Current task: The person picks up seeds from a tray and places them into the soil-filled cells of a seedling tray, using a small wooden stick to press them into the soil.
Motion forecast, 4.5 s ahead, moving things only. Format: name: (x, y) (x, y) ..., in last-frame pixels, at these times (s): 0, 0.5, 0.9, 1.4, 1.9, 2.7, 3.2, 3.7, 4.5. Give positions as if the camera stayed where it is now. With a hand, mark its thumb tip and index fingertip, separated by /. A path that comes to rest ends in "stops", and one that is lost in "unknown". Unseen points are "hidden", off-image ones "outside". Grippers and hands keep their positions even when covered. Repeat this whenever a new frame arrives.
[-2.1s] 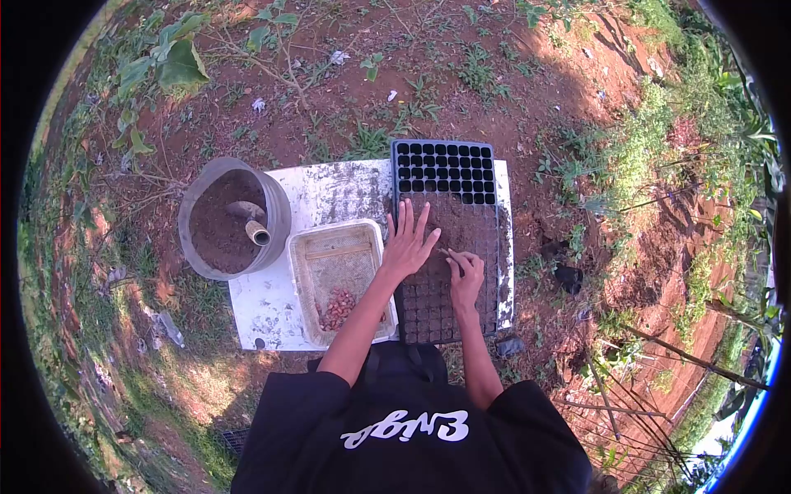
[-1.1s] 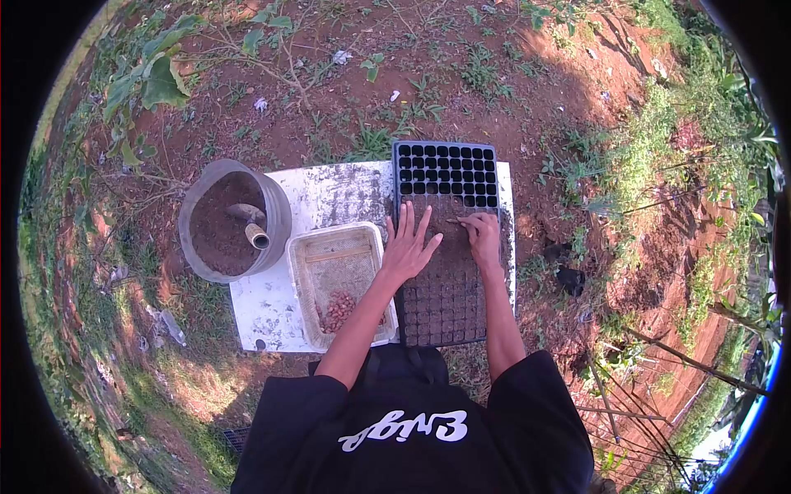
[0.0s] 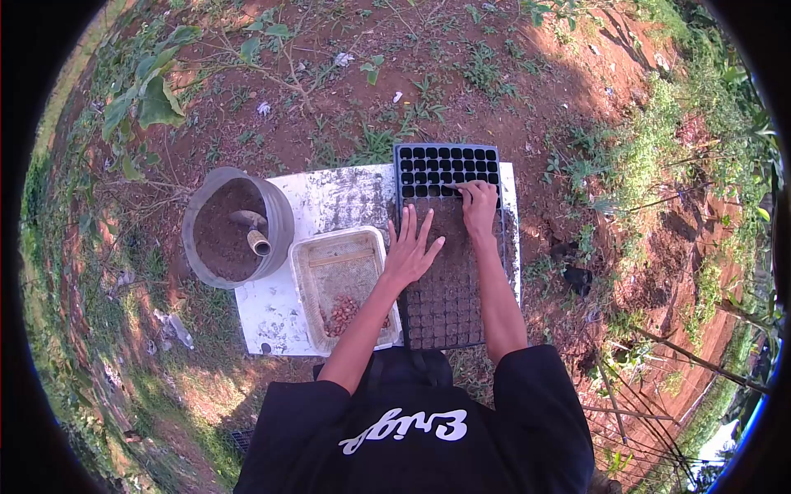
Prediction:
small wooden stick: (459, 186) (466, 212) (451, 247) (452, 221) (455, 211) (455, 202) (458, 218) (440, 226) (459, 231)
right hand: (467, 189)/(464, 185) (471, 219)/(466, 214) (449, 250)/(448, 244) (459, 227)/(457, 222) (462, 217)/(461, 213) (462, 201)/(459, 199) (460, 224)/(462, 219) (440, 232)/(443, 227) (461, 237)/(462, 232)

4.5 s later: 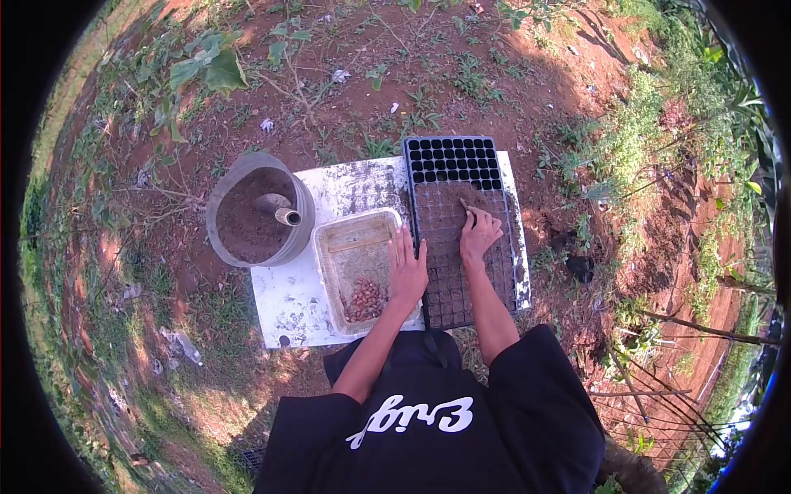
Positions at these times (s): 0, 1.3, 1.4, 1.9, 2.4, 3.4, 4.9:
small wooden stick: (467, 207) (479, 212) (476, 225) (469, 204) (458, 195) (456, 181) (476, 241)
left hand: (419, 260)/(421, 238) (448, 269)/(421, 253) (449, 268)/(421, 253) (446, 267)/(421, 253) (446, 266)/(421, 253) (444, 265)/(421, 253) (428, 273)/(418, 282)
right hand: (470, 213)/(471, 209) (484, 217)/(484, 215) (483, 228)/(483, 224) (474, 209)/(476, 207) (458, 202)/(461, 200) (462, 177)/(460, 177) (480, 244)/(478, 238)

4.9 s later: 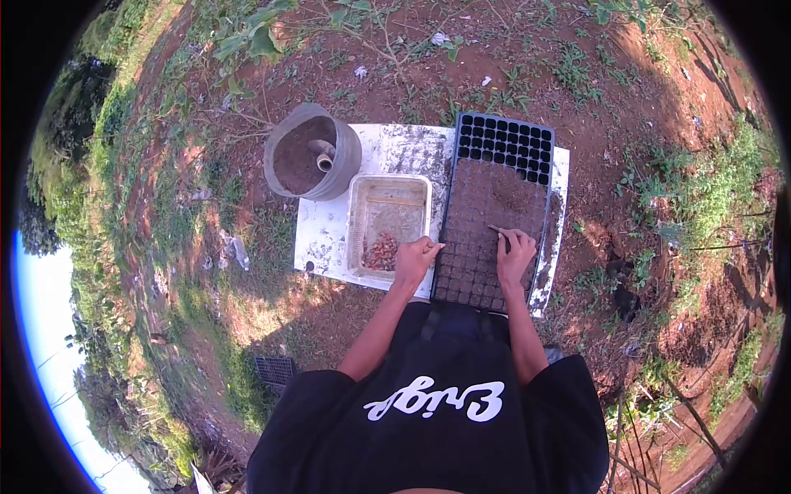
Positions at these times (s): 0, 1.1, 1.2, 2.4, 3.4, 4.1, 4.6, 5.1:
left hand: (440, 245)/(430, 251) (385, 262)/(384, 252) (384, 260)/(383, 250) (377, 251)/(380, 242) (381, 245)/(384, 240) (389, 241)/(390, 242) (390, 239)/(392, 235) (389, 235)/(391, 234)
right hand: (504, 236)/(503, 229) (411, 255)/(406, 249) (411, 254)/(406, 248) (393, 260)/(390, 252) (388, 247)/(390, 245) (395, 244)/(398, 241) (399, 238)/(399, 239) (394, 242)/(400, 233)

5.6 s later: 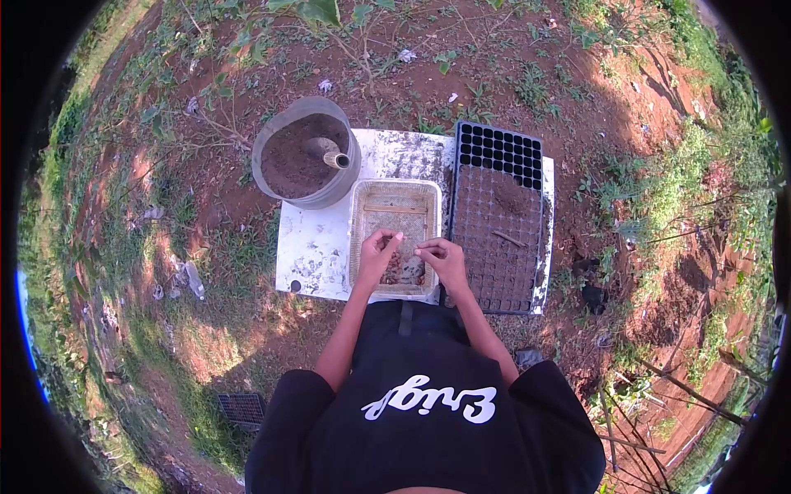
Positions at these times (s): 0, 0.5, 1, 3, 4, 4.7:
small wooden stick: (509, 238) (509, 238) (509, 238) (509, 238) (507, 235) (517, 195)
small reddish seed: (399, 236) (431, 242) (467, 226) hidden hidden hidden
small reddish seed: (418, 252) (435, 246) (490, 229) (522, 177) hidden hidden
left hand: (399, 237)/(400, 237) (431, 241)/(429, 243) (467, 227)/(466, 230) unknown
right hand: (420, 248)/(419, 242) (438, 249)/(439, 243) (489, 227)/(488, 225) (525, 180)/(529, 173) (506, 239)/(510, 229) (525, 195)/(522, 192)

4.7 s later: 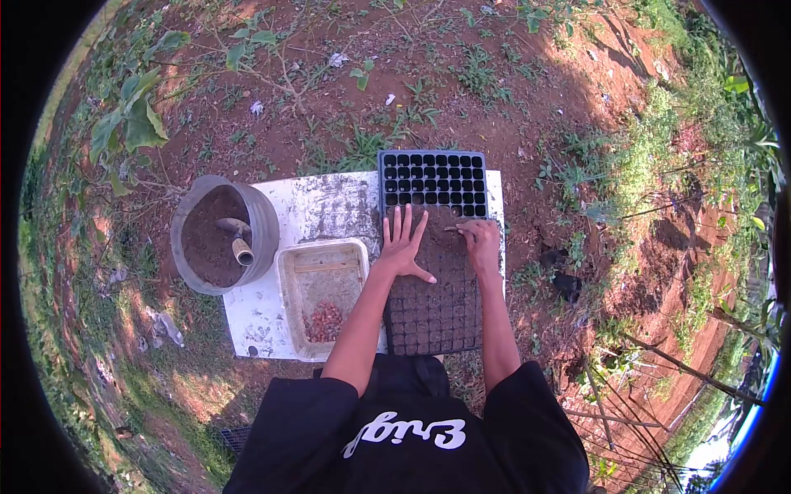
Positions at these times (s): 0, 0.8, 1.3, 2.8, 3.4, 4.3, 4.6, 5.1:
small wooden stick: (457, 228) (457, 218) (452, 239) (469, 204) (452, 210) (446, 214) (452, 225) (468, 217)
right hand: (465, 230)/(462, 227) (464, 221)/(461, 217) (458, 245)/(459, 239) (468, 212)/(472, 209) (460, 211)/(458, 207) (453, 214)/(451, 211) (459, 225)/(457, 223) (475, 225)/(474, 221)

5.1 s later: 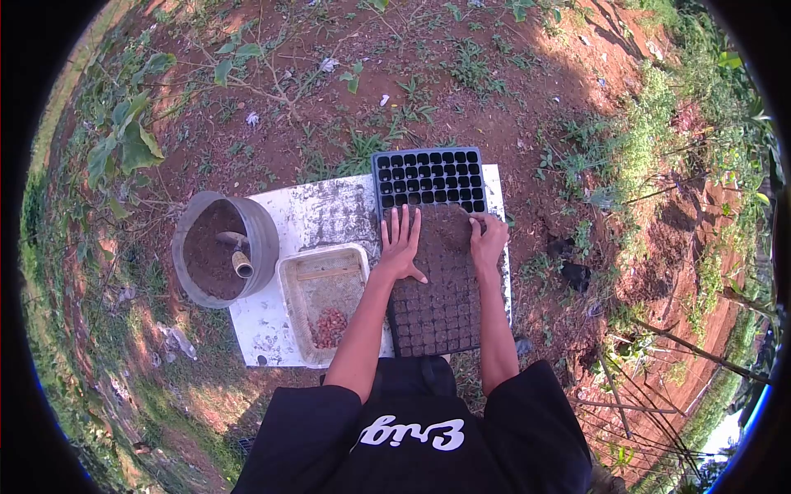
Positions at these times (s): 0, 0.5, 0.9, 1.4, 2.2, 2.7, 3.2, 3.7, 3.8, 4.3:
small wooden stick: (467, 214) (458, 221) (472, 221) (483, 238) (472, 208) (475, 225) (461, 205) (459, 219) (457, 220) (360, 296)
right hand: (474, 221)/(473, 218) (468, 221)/(466, 219) (479, 228)/(479, 224) (482, 241)/(486, 240) (472, 212)/(474, 212) (473, 230)/(477, 228) (470, 208)/(470, 205) (465, 224)/(465, 220) (464, 229)/(469, 227) (368, 305)/(371, 299)

